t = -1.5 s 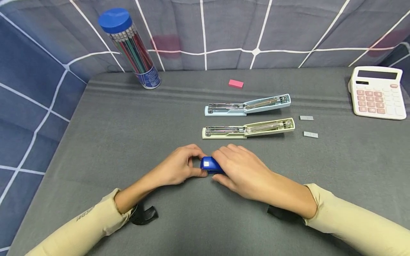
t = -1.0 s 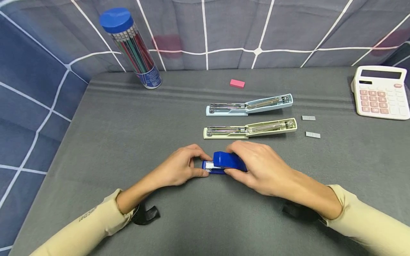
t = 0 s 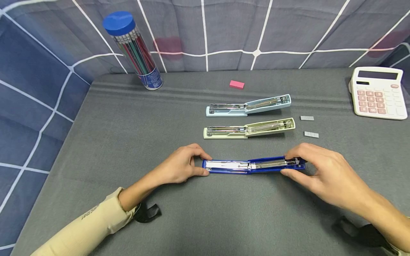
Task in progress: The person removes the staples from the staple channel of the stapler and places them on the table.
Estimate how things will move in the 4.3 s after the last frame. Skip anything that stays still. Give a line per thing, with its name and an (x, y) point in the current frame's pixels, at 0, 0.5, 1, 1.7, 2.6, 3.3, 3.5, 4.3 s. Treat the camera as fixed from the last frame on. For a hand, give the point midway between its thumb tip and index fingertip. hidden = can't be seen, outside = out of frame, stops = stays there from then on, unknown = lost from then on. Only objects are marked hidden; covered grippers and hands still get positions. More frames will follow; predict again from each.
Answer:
right hand: (284, 169) (281, 169) (241, 175) (214, 177) (221, 174) (221, 173) (220, 175) (211, 173)

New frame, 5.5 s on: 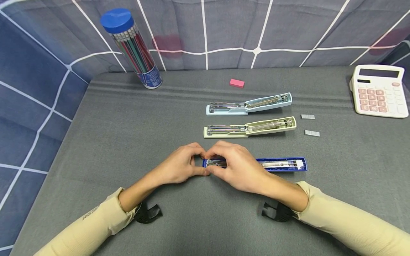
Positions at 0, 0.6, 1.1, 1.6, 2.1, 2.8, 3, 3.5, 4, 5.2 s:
silver staple strip: hidden hidden hidden (213, 164) (218, 162) (223, 158) (229, 159) (254, 156) (289, 152) (315, 159)
right hand: (204, 166) (201, 166) (208, 167) (209, 168) (225, 166) (220, 161) (225, 163) (247, 162) (284, 157) (312, 162)

